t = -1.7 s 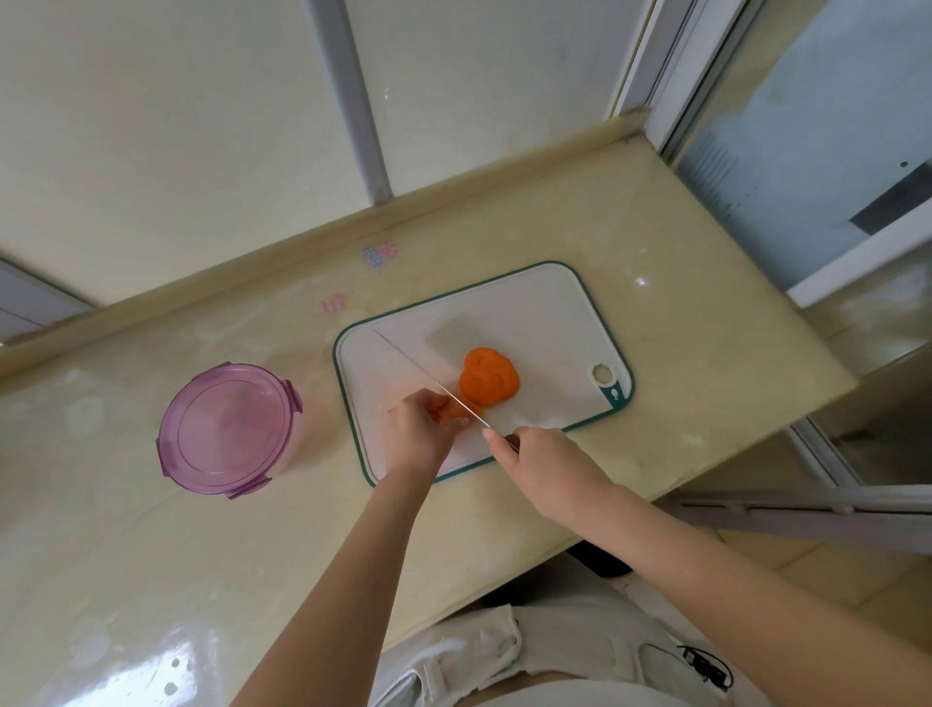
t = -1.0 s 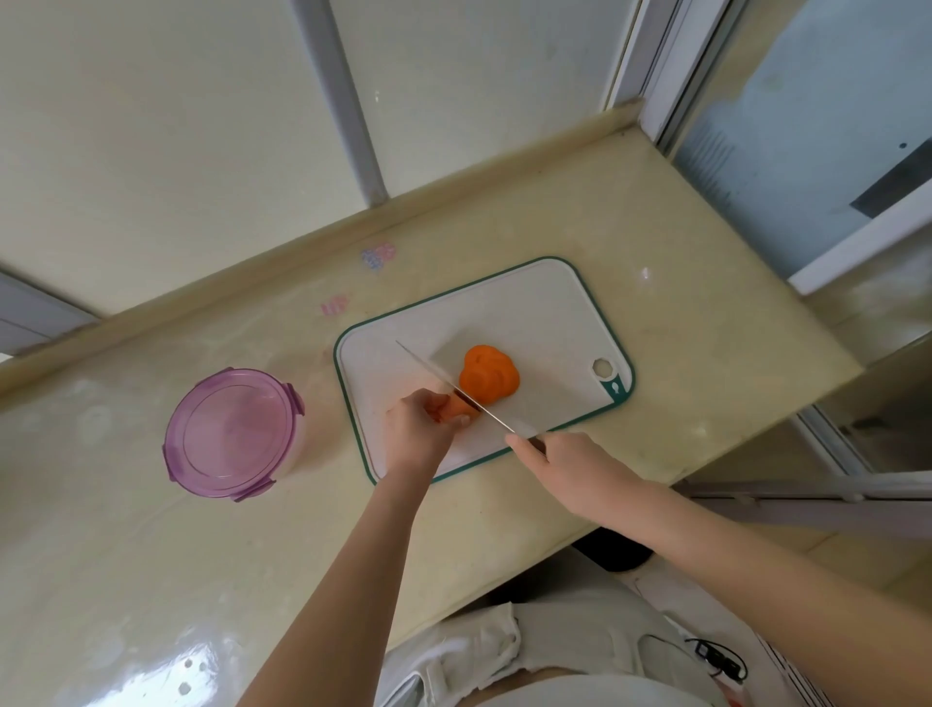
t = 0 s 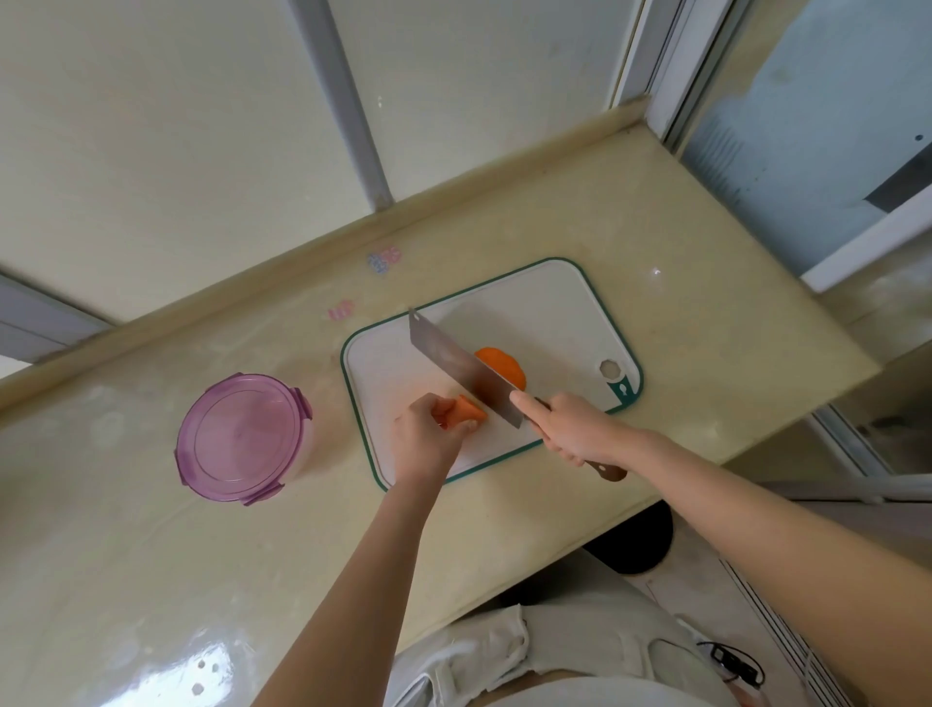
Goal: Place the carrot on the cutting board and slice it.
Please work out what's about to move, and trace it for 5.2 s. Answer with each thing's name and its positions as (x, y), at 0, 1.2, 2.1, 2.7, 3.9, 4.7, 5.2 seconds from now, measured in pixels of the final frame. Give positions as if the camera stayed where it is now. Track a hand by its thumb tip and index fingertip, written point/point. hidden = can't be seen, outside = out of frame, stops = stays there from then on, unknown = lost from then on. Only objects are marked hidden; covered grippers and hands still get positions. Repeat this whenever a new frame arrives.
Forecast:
kitchen knife with wooden handle: (488, 385) (469, 411) (493, 423) (487, 420) (479, 398) (481, 408) (459, 409)
right hand: (508, 392)/(548, 431) (501, 439)/(541, 481) (523, 452)/(566, 496) (519, 450)/(559, 489) (501, 400)/(539, 446) (512, 426)/(555, 474) (489, 437)/(527, 479)

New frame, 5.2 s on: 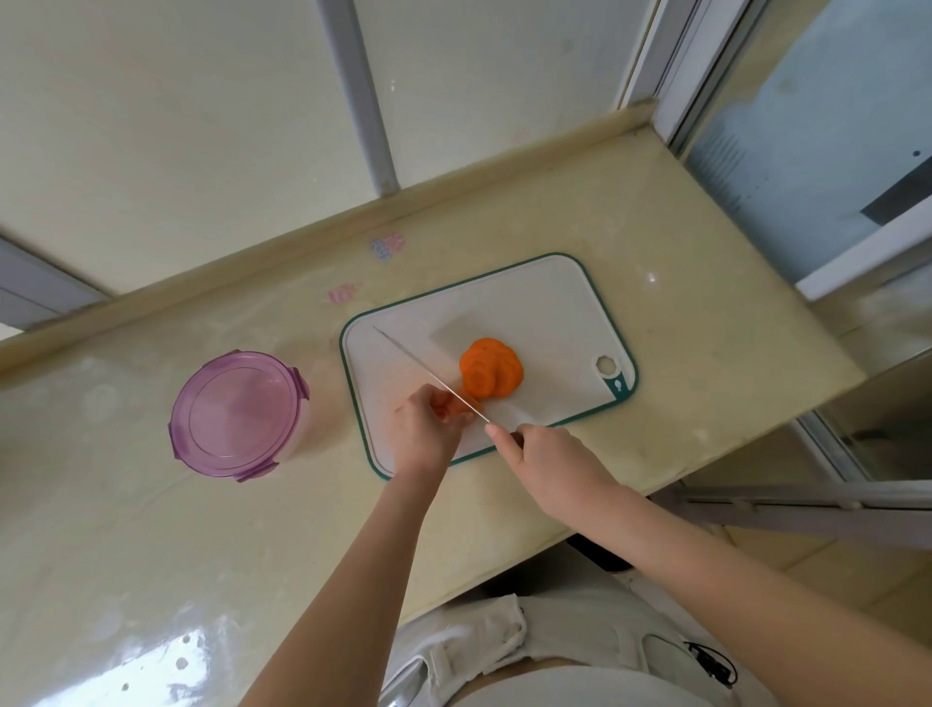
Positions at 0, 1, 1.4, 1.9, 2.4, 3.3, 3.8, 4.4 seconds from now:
kitchen knife with wooden handle: (457, 395) (475, 405) (447, 382) (472, 366) (485, 384) (478, 399) (438, 373) (476, 402)
right hand: (486, 423)/(522, 466) (506, 433)/(548, 480) (474, 407)/(506, 448) (497, 367)/(530, 411) (508, 394)/(543, 444) (508, 423)/(545, 471) (461, 390)/(487, 437) (506, 432)/(542, 476)

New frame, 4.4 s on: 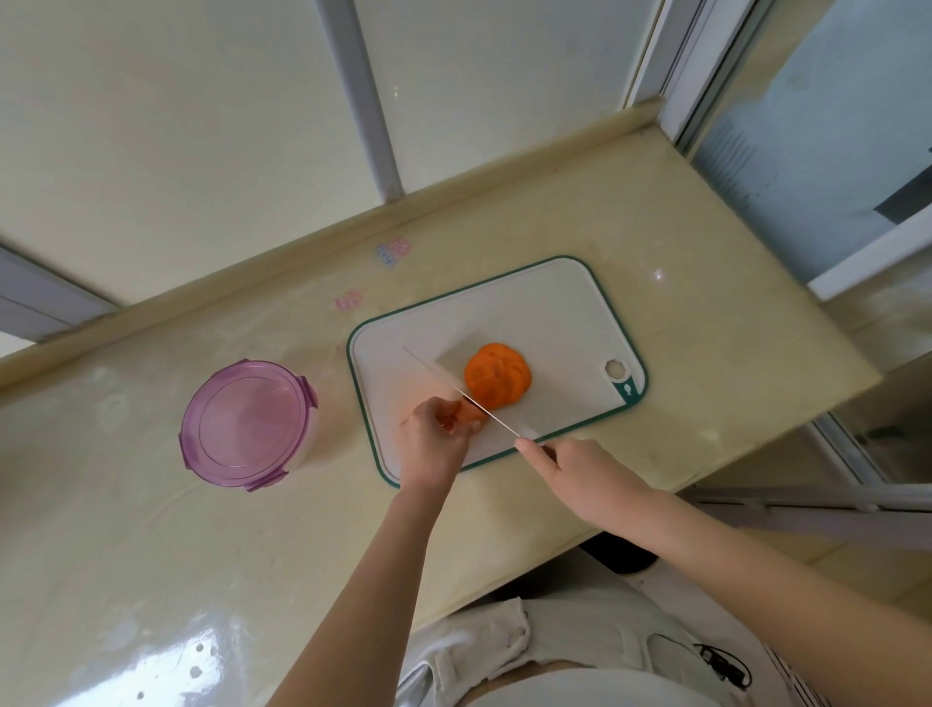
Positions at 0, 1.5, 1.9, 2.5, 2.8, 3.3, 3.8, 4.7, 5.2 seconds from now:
kitchen knife with wooden handle: (485, 410) (485, 403) (467, 398) (443, 376) (480, 403) (467, 393) (477, 398) (449, 385) (474, 401)
right hand: (515, 439)/(552, 483) (518, 418)/(561, 466) (496, 424)/(535, 470) (472, 397)/(504, 440) (511, 428)/(552, 469) (496, 415)/(534, 455) (508, 414)/(546, 461) (474, 404)/(507, 450) (504, 422)/(544, 466)

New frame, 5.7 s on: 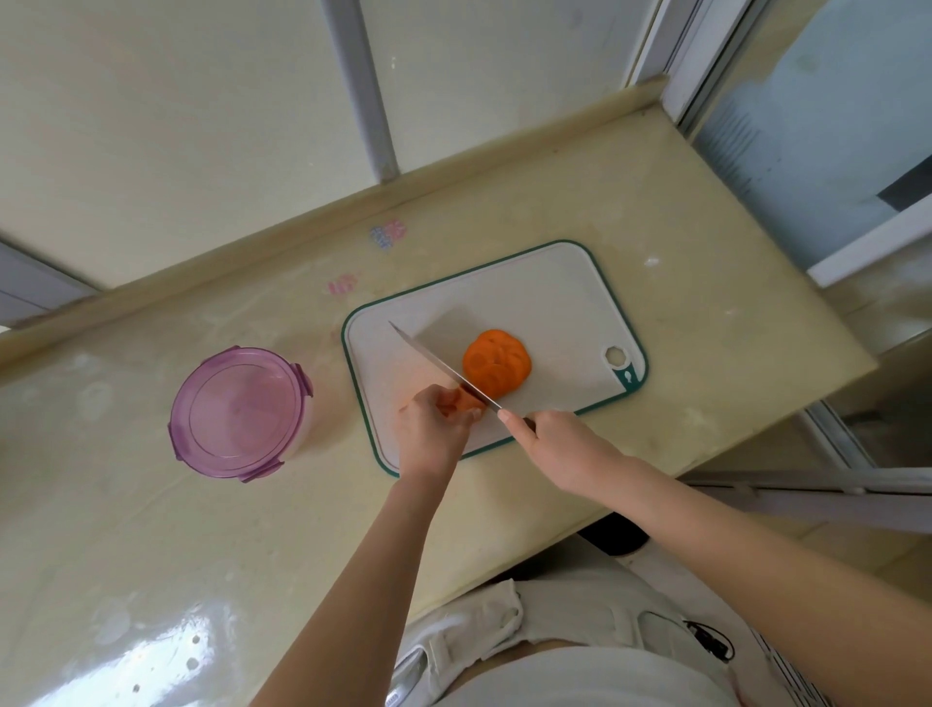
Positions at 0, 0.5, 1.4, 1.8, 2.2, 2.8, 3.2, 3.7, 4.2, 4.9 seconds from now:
kitchen knife with wooden handle: (469, 386) (483, 378) (492, 389) (488, 395) (467, 396) (449, 374) (451, 377) (495, 409) (472, 390) (505, 378)
right hand: (497, 411)/(534, 454) (507, 381)/(543, 426) (521, 404)/(556, 456) (520, 413)/(559, 464) (500, 427)/(536, 471) (478, 394)/(497, 434) (477, 401)/(515, 450) (526, 436)/(565, 486) (502, 413)/(536, 460) (534, 398)/(566, 451)

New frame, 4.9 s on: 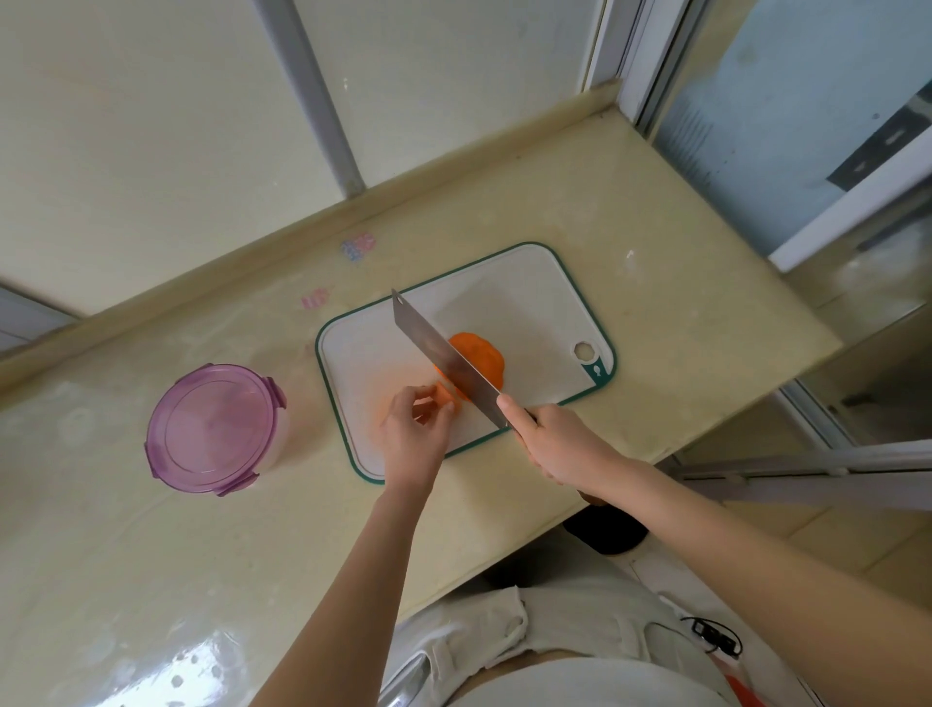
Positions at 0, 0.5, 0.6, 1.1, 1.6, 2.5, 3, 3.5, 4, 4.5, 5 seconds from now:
kitchen knife with wooden handle: (467, 378) (461, 394) (463, 398) (446, 384) (430, 379) (434, 384) (453, 395) (448, 389) (469, 371) (468, 385) (473, 390)
right hand: (496, 395)/(530, 446) (493, 415)/(529, 468) (494, 417)/(530, 471) (471, 407)/(501, 461) (454, 403)/(487, 452) (456, 406)/(485, 450) (481, 422)/(517, 470) (477, 414)/(502, 458) (494, 379)/(523, 427) (495, 397)/(527, 449) (501, 406)/(534, 462)

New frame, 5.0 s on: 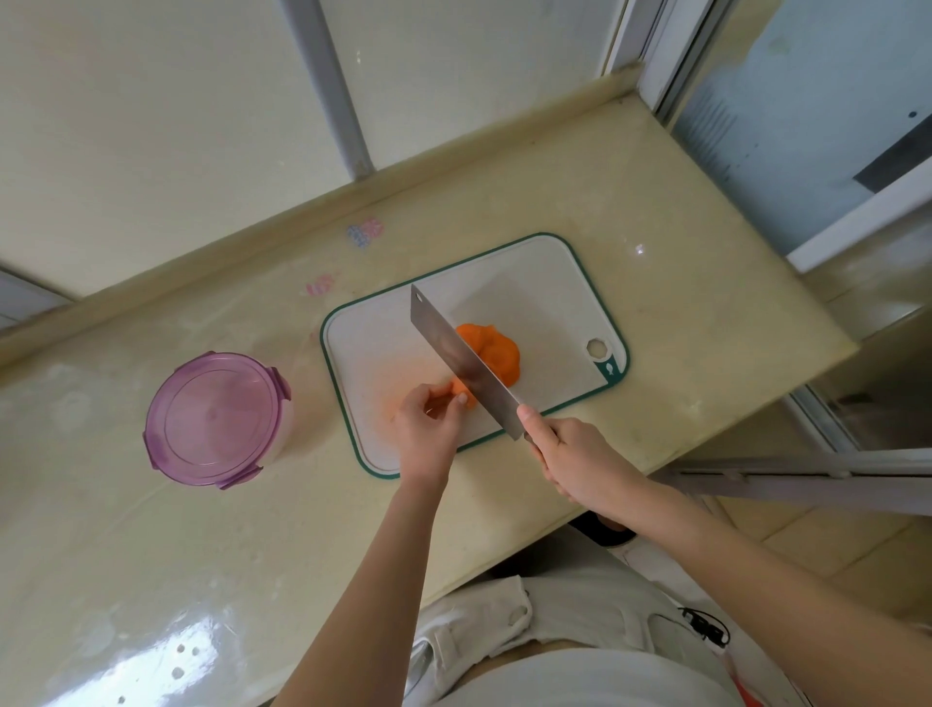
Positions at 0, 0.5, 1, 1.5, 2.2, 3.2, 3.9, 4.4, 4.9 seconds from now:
kitchen knife with wooden handle: (488, 388) (478, 381) (471, 377) (465, 373) (486, 399) (464, 355) (477, 383) (467, 374) (470, 380)
right hand: (516, 405)/(549, 463) (501, 389)/(535, 446) (495, 392)/(528, 450) (486, 383)/(516, 441) (514, 422)/(547, 480) (494, 369)/(520, 417) (505, 400)/(536, 455) (493, 389)/(523, 447) (501, 399)/(533, 458)

